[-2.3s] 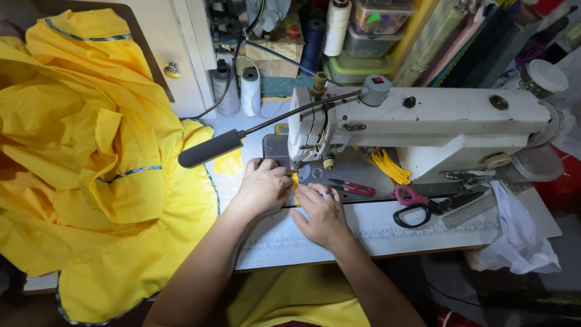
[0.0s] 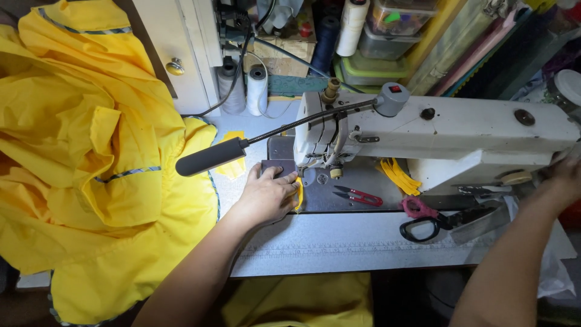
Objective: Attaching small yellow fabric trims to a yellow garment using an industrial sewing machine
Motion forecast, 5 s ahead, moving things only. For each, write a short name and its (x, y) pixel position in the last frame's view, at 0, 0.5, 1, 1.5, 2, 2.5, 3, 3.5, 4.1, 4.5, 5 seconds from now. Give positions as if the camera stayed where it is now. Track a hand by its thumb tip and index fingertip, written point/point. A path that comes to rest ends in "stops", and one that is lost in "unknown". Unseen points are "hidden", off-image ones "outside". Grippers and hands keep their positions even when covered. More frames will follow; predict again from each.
narrow folded yellow fabric strip: (300, 193) (300, 192) (301, 192) (301, 196) (302, 188) (304, 193) (304, 193) (304, 192) (304, 189) (303, 181) (301, 174)
left hand: (295, 204)/(297, 187) (297, 204)/(297, 186) (298, 202)/(298, 187) (298, 203)/(299, 189) (289, 205)/(299, 193) (300, 194)/(296, 183) (297, 196)/(297, 183) (297, 197)/(297, 183) (295, 190)/(297, 176) (296, 185)/(296, 168) (299, 182)/(300, 150)

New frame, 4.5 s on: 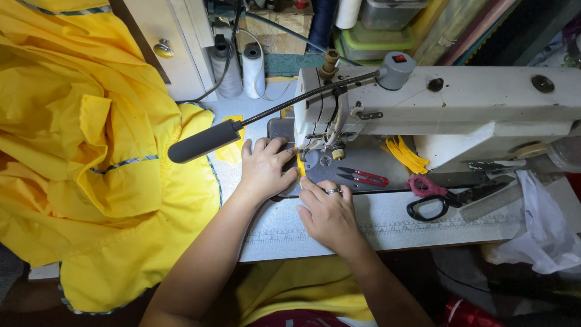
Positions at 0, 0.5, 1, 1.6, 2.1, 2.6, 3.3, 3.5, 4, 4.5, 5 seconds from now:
narrow folded yellow fabric strip: (300, 165) (299, 158) (298, 158) (298, 158) (295, 151) (293, 141) (297, 147) (294, 150) (289, 168) (289, 175) (290, 175)
red thread snips: (364, 177) (364, 177) (364, 177) (364, 177) (364, 177) (364, 177) (364, 177) (364, 177) (366, 183) (375, 190) outside
left hand: (294, 170)/(293, 152) (297, 167)/(297, 133) (295, 166)/(294, 135) (297, 167)/(293, 135) (296, 162)/(290, 130) (294, 156)/(289, 125) (290, 147)/(290, 142) (283, 150)/(284, 149) (276, 180)/(277, 177) (278, 191)/(278, 186) (264, 185)/(290, 186)
right hand: (300, 207)/(302, 199) (292, 202)/(306, 195) (296, 204)/(309, 201) (293, 205)/(309, 201) (293, 206)/(309, 203) (297, 192)/(312, 198) (321, 176)/(326, 178) (325, 176)/(328, 174) (359, 188)/(363, 176) (368, 188)/(371, 186) outside

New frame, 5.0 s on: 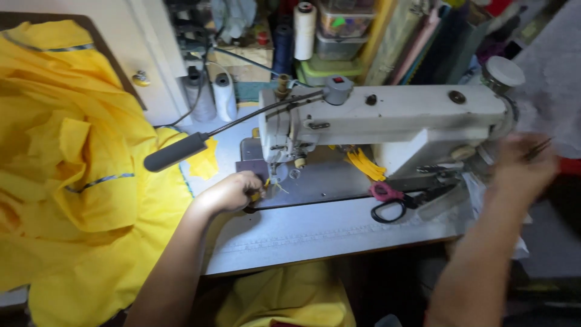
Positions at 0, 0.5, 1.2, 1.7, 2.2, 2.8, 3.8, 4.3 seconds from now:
narrow folded yellow fabric strip: (262, 187) (258, 190) (250, 203) (256, 211) (258, 215) (255, 225) (257, 228) (267, 221)
red thread snips: (534, 152) hidden hidden (312, 210) (278, 194) (327, 190) (318, 183) (318, 183)
left hand: (238, 198)/(262, 198) (255, 195)/(263, 194) (254, 204)/(265, 205) (261, 214)/(277, 189) (264, 215)/(278, 185) (264, 227)/(283, 204) (262, 232)/(276, 215) (267, 225)/(273, 203)
right hand: (502, 136)/(513, 137) (519, 118)/(526, 116) (521, 143)/(519, 142) (306, 217)/(308, 206) (279, 197)/(280, 199) (289, 207)/(286, 186) (296, 243)/(291, 234) (273, 218)/(279, 220)

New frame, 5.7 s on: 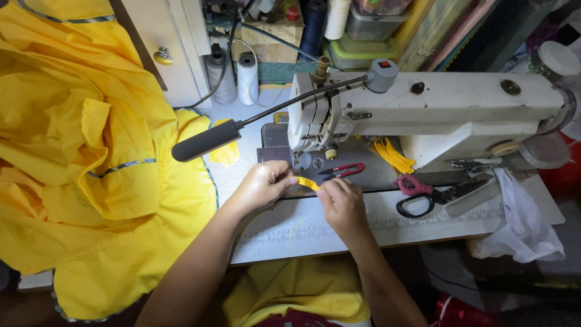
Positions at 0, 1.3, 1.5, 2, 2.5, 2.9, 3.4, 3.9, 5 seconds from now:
narrow folded yellow fabric strip: (307, 183) (386, 149) hidden hidden hidden hidden hidden hidden hidden
left hand: (294, 179)/(288, 181) (232, 137)/(226, 130) (229, 139)/(222, 130) (242, 143)/(230, 130) (245, 146)/(242, 138) (244, 149)/(244, 140) (246, 145)/(246, 136) (240, 144)/(235, 134) (238, 141)/(231, 134)
right hand: (318, 191)/(321, 197) (386, 166)/(383, 158) (370, 167)/(366, 159) (297, 256)/(295, 232) (336, 250)/(335, 256) (528, 217)/(530, 219) (551, 206)/(545, 204) (301, 169)/(306, 160) (352, 172)/(353, 162)

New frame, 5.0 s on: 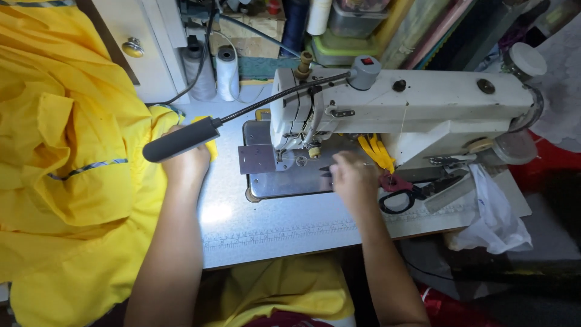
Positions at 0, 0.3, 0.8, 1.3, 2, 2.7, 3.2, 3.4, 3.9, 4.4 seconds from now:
small yellow fabric piece: hidden hidden hidden (211, 145) (226, 148) (244, 163) (268, 177) (269, 174) (257, 169) (265, 171)
left hand: (216, 139)/(209, 131) (217, 138)/(212, 132) (219, 140)/(214, 135) (222, 138)/(219, 134) (226, 135)/(222, 131) (241, 151)/(243, 151) (262, 167)/(276, 162) (265, 169)/(275, 164) (256, 161)/(264, 146) (257, 169)/(267, 154)
right hand: (335, 168)/(335, 158) (372, 166)/(370, 157) (372, 169)/(369, 156) (373, 168)/(368, 160) (367, 162)/(365, 157) (297, 163)/(299, 152) (287, 177)/(280, 167) (287, 174)/(280, 162) (272, 171)/(271, 164) (282, 178)/(284, 174)

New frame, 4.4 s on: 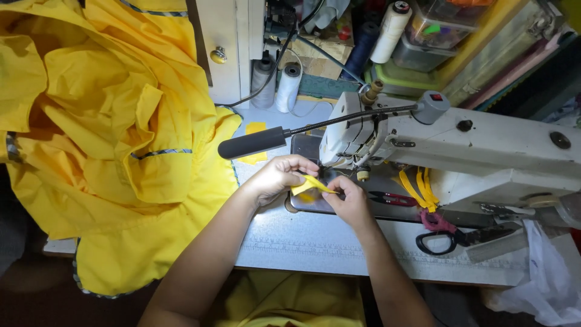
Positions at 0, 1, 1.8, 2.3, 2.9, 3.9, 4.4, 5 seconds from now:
small yellow fabric piece: (310, 185) (316, 194) (317, 192) (318, 182) (315, 190) (312, 191) (320, 199) (321, 201)
left hand: (305, 182)/(317, 169) (306, 183)/(312, 180) (306, 182)/(312, 181) (309, 178)/(317, 179) (307, 191)/(316, 175) (308, 182)/(313, 181) (309, 184)/(315, 178) (310, 182)/(315, 186)
right hand: (324, 195)/(327, 191) (330, 200)/(332, 204) (314, 187)/(314, 182) (327, 182)/(324, 180) (322, 186)/(319, 176) (322, 184)/(314, 184) (322, 183)/(317, 179) (321, 185)/(319, 184)

